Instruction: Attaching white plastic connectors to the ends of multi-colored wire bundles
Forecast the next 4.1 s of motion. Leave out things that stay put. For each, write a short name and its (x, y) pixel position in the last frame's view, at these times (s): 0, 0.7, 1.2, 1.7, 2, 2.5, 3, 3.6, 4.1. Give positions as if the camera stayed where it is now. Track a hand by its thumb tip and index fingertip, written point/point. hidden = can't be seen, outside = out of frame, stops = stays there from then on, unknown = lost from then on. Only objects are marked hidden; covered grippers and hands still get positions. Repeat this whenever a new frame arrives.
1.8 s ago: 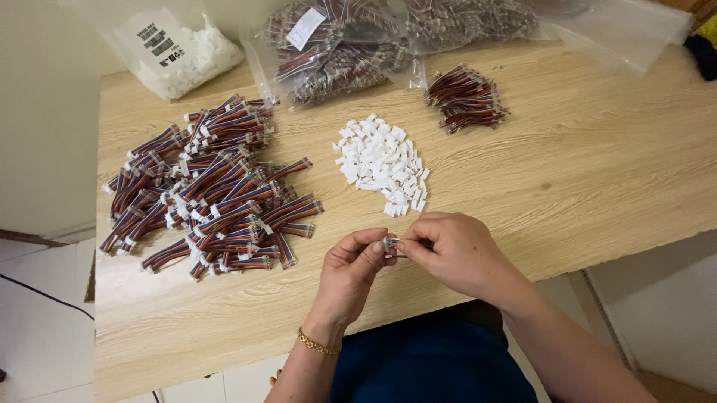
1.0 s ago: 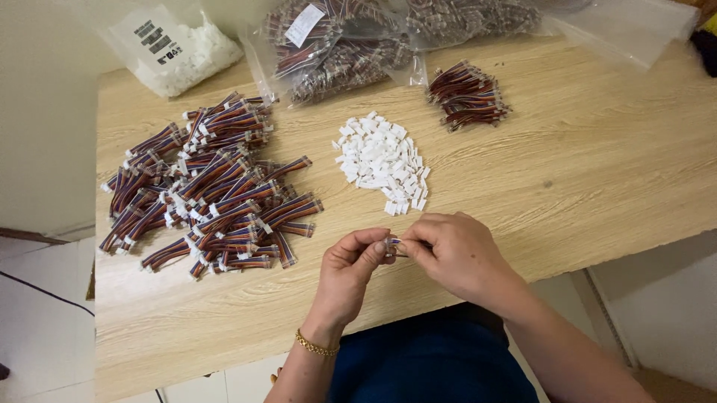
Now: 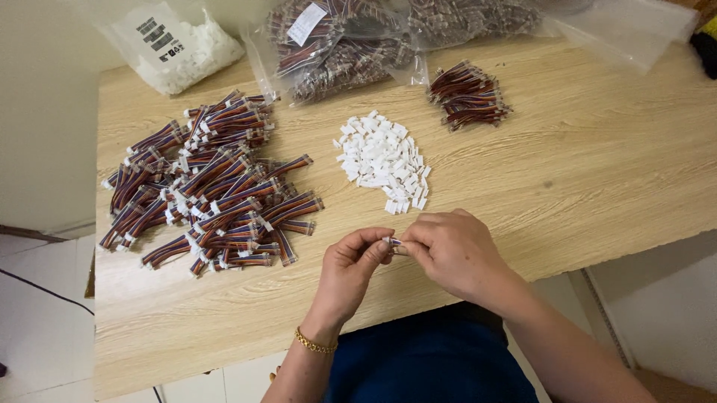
multi-colored wire bundle: (399, 243) (396, 240) (398, 240) (394, 238) (392, 241) (394, 242) (395, 210) (396, 208) (395, 217)
white plastic connector: (387, 241) (385, 237) (386, 237) (383, 235) (381, 237) (384, 240) (368, 206) (365, 201) (372, 211)
left hand: (386, 245)/(391, 234) (387, 242)/(388, 232) (388, 244)/(390, 234) (385, 240)/(387, 232) (380, 242)/(383, 231) (386, 243)/(389, 236) (344, 209)/(355, 202) (363, 218)/(368, 220) (371, 223)/(376, 226)
right hand: (405, 246)/(415, 252) (402, 244)/(409, 248) (401, 241)/(409, 244) (398, 238)/(403, 244) (397, 239)/(403, 248) (395, 240)/(402, 249) (414, 218)/(413, 222) (414, 215)/(409, 214) (391, 222)/(393, 223)

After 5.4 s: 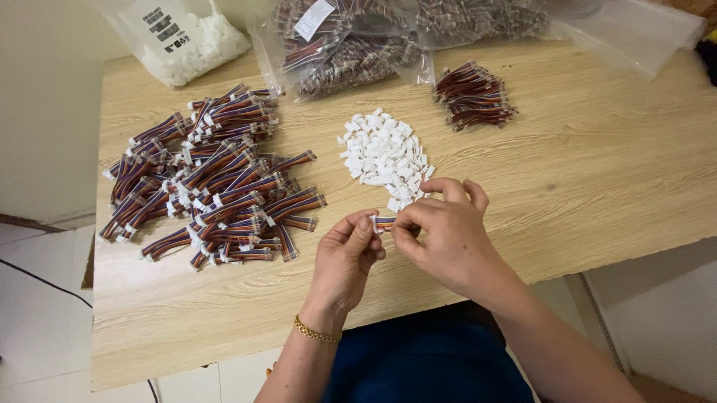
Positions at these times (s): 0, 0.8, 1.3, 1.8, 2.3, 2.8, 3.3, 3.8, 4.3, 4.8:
multi-colored wire bundle: (390, 225) (386, 225) (388, 225) (388, 224) (387, 224) (386, 224) (387, 225) (366, 209) hidden hidden
white plastic connector: (374, 224) (372, 225) (372, 225) (372, 223) (372, 224) (373, 222) (375, 222) (345, 212) hidden hidden
left hand: (367, 219)/(376, 213) (362, 219)/(374, 214) (362, 218)/(374, 215) (364, 218)/(373, 214) (366, 221)/(373, 215) (371, 220)/(374, 213) (373, 220)/(376, 215) (344, 214)/(346, 210) (165, 188)/(160, 183) unknown
right hand: (396, 232)/(402, 240) (392, 230)/(400, 238) (392, 233)/(399, 238) (393, 233)/(398, 240) (392, 229)/(398, 234) (393, 229)/(397, 235) (393, 230)/(395, 234) (381, 233)/(370, 214) (511, 115)/(513, 109) (492, 115)/(498, 115)

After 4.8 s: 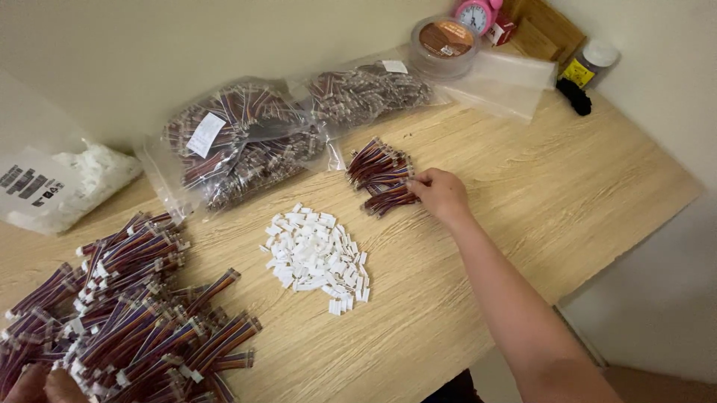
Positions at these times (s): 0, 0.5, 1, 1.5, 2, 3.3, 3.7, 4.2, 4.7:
multi-colored wire bundle: (394, 185) (398, 202) (359, 349) (351, 353) (357, 353) (355, 370) (352, 372) (354, 373) (354, 360)
right hand: (409, 186)/(416, 182) (420, 197)/(423, 195) (372, 335)/(374, 324) (363, 350)/(358, 336) (368, 344)/(362, 323) (369, 354)/(374, 349) (358, 362)/(366, 358) stops

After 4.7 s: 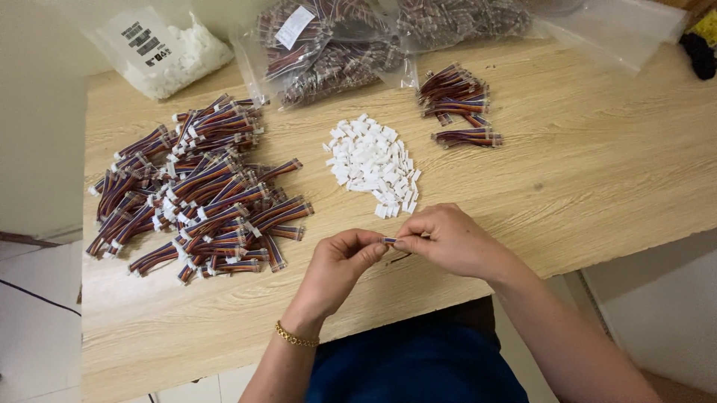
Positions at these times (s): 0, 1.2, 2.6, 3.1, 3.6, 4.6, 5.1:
multi-colored wire bundle: (393, 242) (424, 237) (414, 238) (391, 238) (377, 226) stops
white plastic connector: hidden (384, 212) (359, 231) (372, 230) (362, 220) (366, 223) (370, 226)
left hand: (385, 248)/(385, 241) (378, 218)/(380, 212) (350, 224)/(359, 220) (361, 224)/(371, 213) (351, 214)/(366, 205) (353, 218)/(366, 209) (359, 220)/(371, 211)
right hand: (397, 242)/(401, 248) (422, 238)/(421, 246) (413, 241)/(418, 250) (393, 241)/(395, 250) (383, 228)/(388, 239) (381, 232)/(385, 240) (386, 235)/(393, 245)

